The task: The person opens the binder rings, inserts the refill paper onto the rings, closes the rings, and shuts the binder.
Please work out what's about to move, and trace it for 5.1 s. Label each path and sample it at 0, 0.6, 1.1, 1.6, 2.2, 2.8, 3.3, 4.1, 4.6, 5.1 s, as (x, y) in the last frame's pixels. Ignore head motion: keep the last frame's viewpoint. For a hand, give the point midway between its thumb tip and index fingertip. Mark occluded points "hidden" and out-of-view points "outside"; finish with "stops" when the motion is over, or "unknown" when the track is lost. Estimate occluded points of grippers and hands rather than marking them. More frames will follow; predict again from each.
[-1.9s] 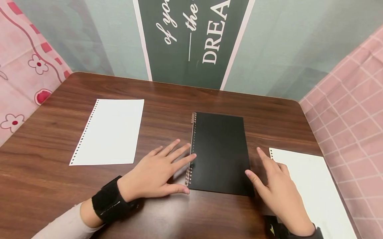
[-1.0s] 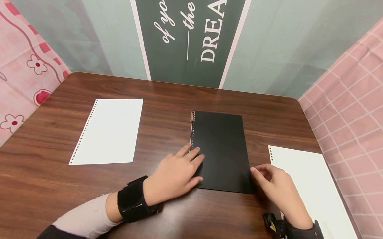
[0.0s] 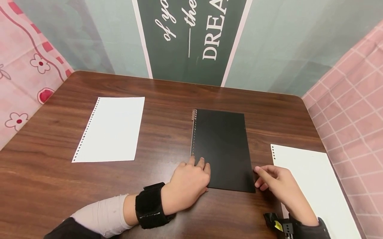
black ring binder notebook: (221, 149) (223, 149) (224, 148) (223, 148) (221, 147) (217, 145) (217, 145) (214, 148) (212, 149) (211, 150)
left hand: (211, 177) (212, 175) (215, 176) (215, 179) (213, 174) (217, 172) (212, 175) (202, 169) (194, 168) (189, 168)
right hand: (260, 172) (261, 169) (263, 168) (262, 166) (259, 164) (255, 158) (248, 151) (226, 152) (227, 142) (238, 129)

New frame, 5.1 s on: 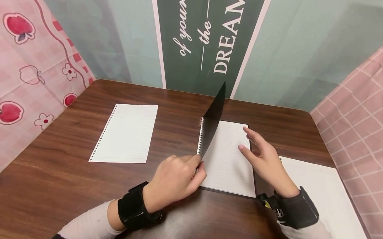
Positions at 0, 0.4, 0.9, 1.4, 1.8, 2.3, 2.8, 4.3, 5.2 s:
black ring binder notebook: (221, 153) (221, 154) (220, 154) (219, 153) (218, 153) (216, 152) (212, 151) stops
left hand: (200, 169) (197, 170) (196, 169) (192, 164) (185, 163) (174, 156) (163, 156) (150, 167) (148, 173)
right hand: (246, 137) (245, 139) (243, 145) (241, 155) (242, 157) (247, 157) (248, 158) (254, 158) (255, 157)

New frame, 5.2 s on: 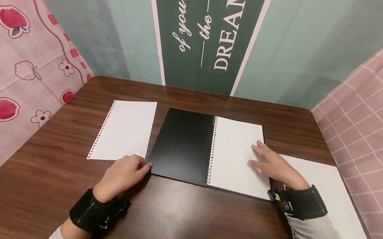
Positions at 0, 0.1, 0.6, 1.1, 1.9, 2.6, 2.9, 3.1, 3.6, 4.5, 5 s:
left hand: (147, 172) (147, 172) (147, 168) (162, 152) (207, 123) (216, 110) (219, 108) (220, 110) (217, 115) (216, 117) (214, 121)
right hand: (255, 155) (255, 155) (256, 152) (256, 143) (243, 123) (231, 112) (225, 111) (223, 111) (223, 116) stops

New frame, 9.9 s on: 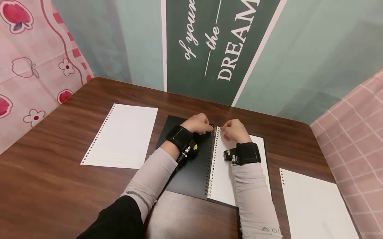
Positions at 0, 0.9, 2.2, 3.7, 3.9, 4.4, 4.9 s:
left hand: (212, 131) (205, 136) (198, 158) (210, 180) (209, 180) (209, 180) (203, 188)
right hand: (227, 132) (226, 140) (234, 169) (220, 182) (219, 182) (220, 182) (225, 189)

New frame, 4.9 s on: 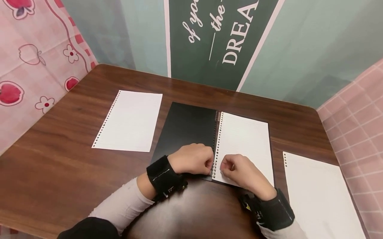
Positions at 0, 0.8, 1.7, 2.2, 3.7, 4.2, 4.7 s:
right hand: (228, 173) (223, 179) (222, 181) (223, 170) (224, 169) (225, 170) (247, 164)

